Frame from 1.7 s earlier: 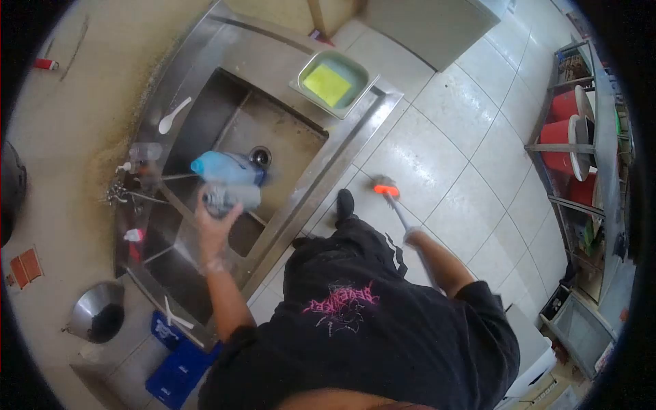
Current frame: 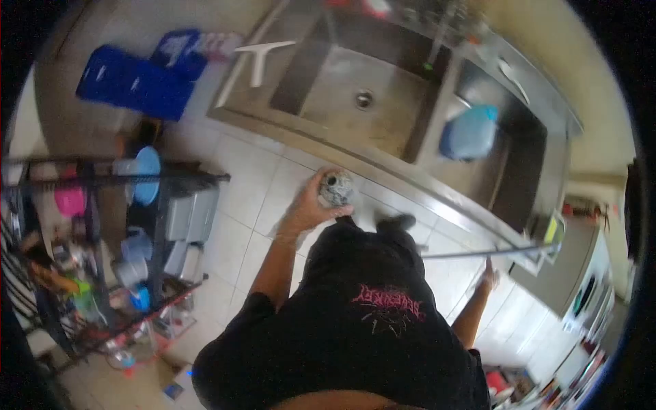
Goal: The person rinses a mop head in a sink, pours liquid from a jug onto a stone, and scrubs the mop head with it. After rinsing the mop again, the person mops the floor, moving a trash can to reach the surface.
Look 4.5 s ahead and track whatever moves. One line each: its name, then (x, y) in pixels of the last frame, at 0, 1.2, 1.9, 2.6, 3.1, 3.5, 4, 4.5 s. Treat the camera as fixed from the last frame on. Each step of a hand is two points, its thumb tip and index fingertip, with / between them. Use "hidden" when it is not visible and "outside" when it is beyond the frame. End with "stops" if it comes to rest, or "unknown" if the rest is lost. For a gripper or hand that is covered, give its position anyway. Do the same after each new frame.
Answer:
small dark mottled bottle: (335, 190) (185, 167) (157, 179) (137, 182) (159, 183) (169, 138) (169, 113) (182, 111)
mop with blue handle and orange head: (482, 253) hidden (377, 261) stops
white translucent jug: hidden hidden (229, 156) (130, 241) (104, 262) (97, 205) (96, 168) (104, 158)
left hand: (349, 207)/(336, 171) (191, 170)/(183, 162) (159, 187)/(156, 173) (139, 198)/(139, 171) (163, 204)/(158, 172) (171, 162)/(172, 124) (170, 134)/(171, 99) (181, 130)/(185, 97)
right hand: (483, 263)/(493, 263) (254, 156)/(258, 155) (225, 167)/(236, 162) (132, 257)/(128, 251) (96, 240)/(101, 234) (96, 183)/(96, 162) (109, 128)/(115, 111) (129, 119)/(132, 108)

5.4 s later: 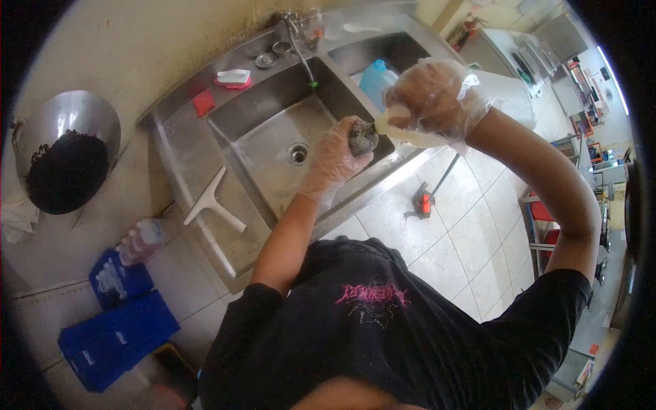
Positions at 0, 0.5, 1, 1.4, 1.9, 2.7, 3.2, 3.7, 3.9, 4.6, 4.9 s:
white translucent jug: (456, 108) (452, 110) (452, 107) (451, 106) (448, 106) (445, 105) (442, 105) stops
left hand: (373, 153)/(362, 124) (370, 154)/(359, 126) (370, 154)/(359, 126) (369, 154)/(357, 126) (367, 155)/(355, 126) (365, 153)/(354, 126) (361, 154)/(350, 127) stops
right hand: (395, 118)/(402, 100) (391, 118)/(397, 103) (392, 118)/(394, 104) (390, 118)/(391, 101) (389, 118)/(387, 102) (383, 118)/(385, 101) (381, 119)/(381, 103) stops

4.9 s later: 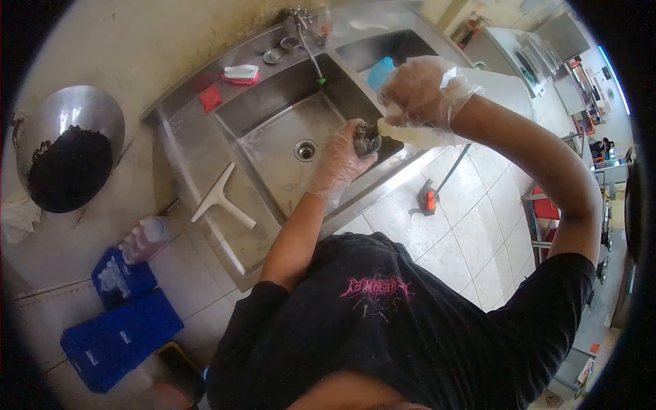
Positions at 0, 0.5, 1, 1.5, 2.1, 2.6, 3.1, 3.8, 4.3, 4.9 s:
small dark mottled bottle: (367, 139) (367, 139) (367, 139) (366, 139) (366, 139) (368, 138) (368, 137) (259, 274) (244, 346) (242, 338)
white translucent jug: (458, 107) (458, 106) (458, 106) (461, 106) (463, 106) (465, 106) (460, 126) (398, 253) (283, 287) (252, 256)
left hand: (376, 153)/(365, 126) (376, 152)/(364, 127) (376, 152)/(365, 127) (375, 153)/(364, 125) (376, 153)/(364, 126) (376, 154)/(366, 126) (380, 152)/(369, 125) (276, 271)/(245, 264) (255, 341)/(234, 342) (254, 337)/(236, 336)
right hand: (397, 120)/(400, 104) (396, 118)/(398, 101) (397, 118)/(400, 102) (394, 118)/(397, 99) (392, 117)/(393, 98) (391, 118)/(397, 100) (411, 118)/(416, 104) (412, 253)/(402, 246) (298, 291)/(293, 280) (257, 261)/(261, 253)

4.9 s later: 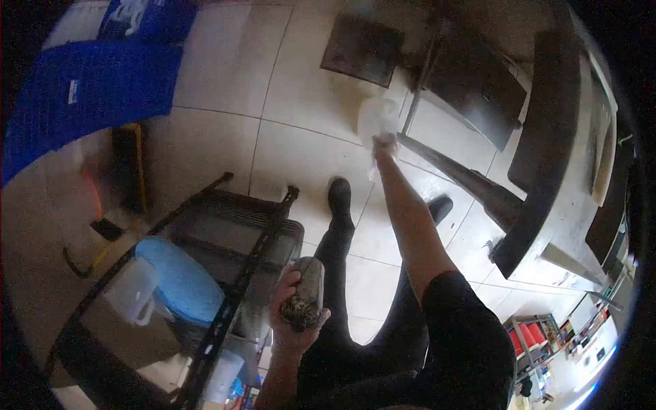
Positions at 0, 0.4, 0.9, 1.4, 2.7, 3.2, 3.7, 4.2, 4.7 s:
small dark mottled bottle: (303, 295) (388, 369) hidden hidden (605, 145) (607, 146) (606, 145) (610, 148) (614, 153)
left hand: (331, 309)/(296, 289) (408, 375)/(383, 368) unknown
right hand: (373, 136)/(384, 131) (400, 198)/(411, 193) (586, 324)/(578, 323) unknown

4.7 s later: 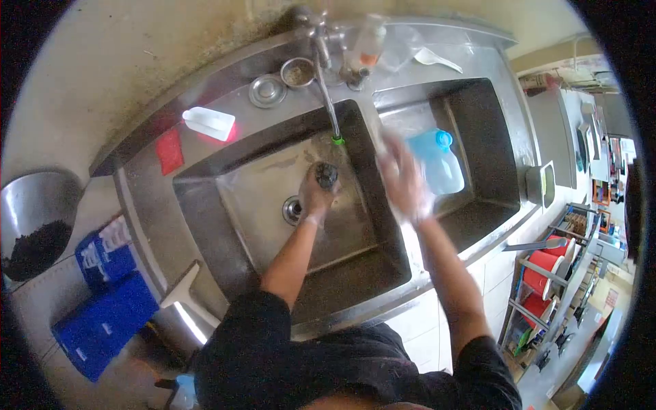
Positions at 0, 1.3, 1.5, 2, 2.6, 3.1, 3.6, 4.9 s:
small dark mottled bottle: (326, 175) (309, 397) outside outside outside (221, 388) outside outside
blue jug with blue cap: (437, 163) (466, 192) (460, 345) (267, 402) (230, 308) (226, 263) (190, 361) hidden
left hand: (337, 183)/(321, 165) (324, 393)/(292, 397) outside outside outside (227, 388)/(219, 392) outside (526, 322)/(526, 300)
right hand: (382, 156)/(386, 136) (482, 205)/(483, 209) (489, 384)/(503, 356) outside/(277, 409) (237, 320)/(234, 319) (235, 278)/(232, 272) (230, 389)/(225, 384) outside

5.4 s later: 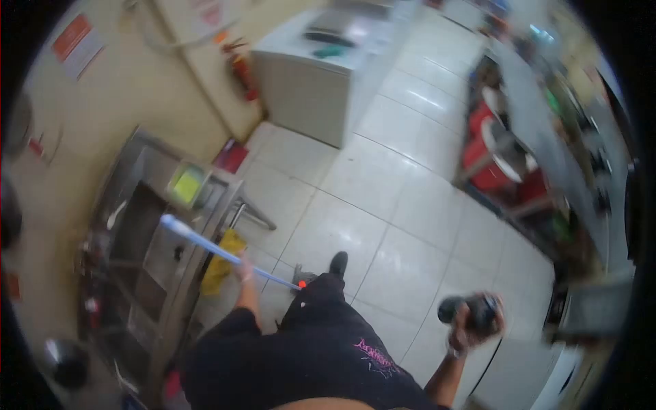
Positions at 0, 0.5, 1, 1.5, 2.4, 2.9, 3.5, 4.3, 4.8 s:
small dark mottled bottle: (469, 312) (486, 140) (508, 90) (493, 67) (464, 9) (466, 6) (475, 4) (486, 5) (495, 10)
mop with blue handle and orange head: (236, 260) (341, 104) (394, 40) (411, 13) outside outside outside (480, 3) (492, 6)
left hand: (243, 247)/(243, 253) (349, 107)/(347, 117) (411, 52)/(409, 59) (428, 25)/(426, 31) outside outside outside (480, 11)/(481, 15) (490, 13)/(493, 16)
right hand: (462, 306)/(498, 312) (483, 139)/(505, 133) (500, 93)/(515, 85) (487, 65)/(498, 65) (460, 10)/(465, 7) (463, 7)/(470, 6) (472, 3)/(477, 4) (483, 5)/(487, 4) (493, 9)/(496, 8)

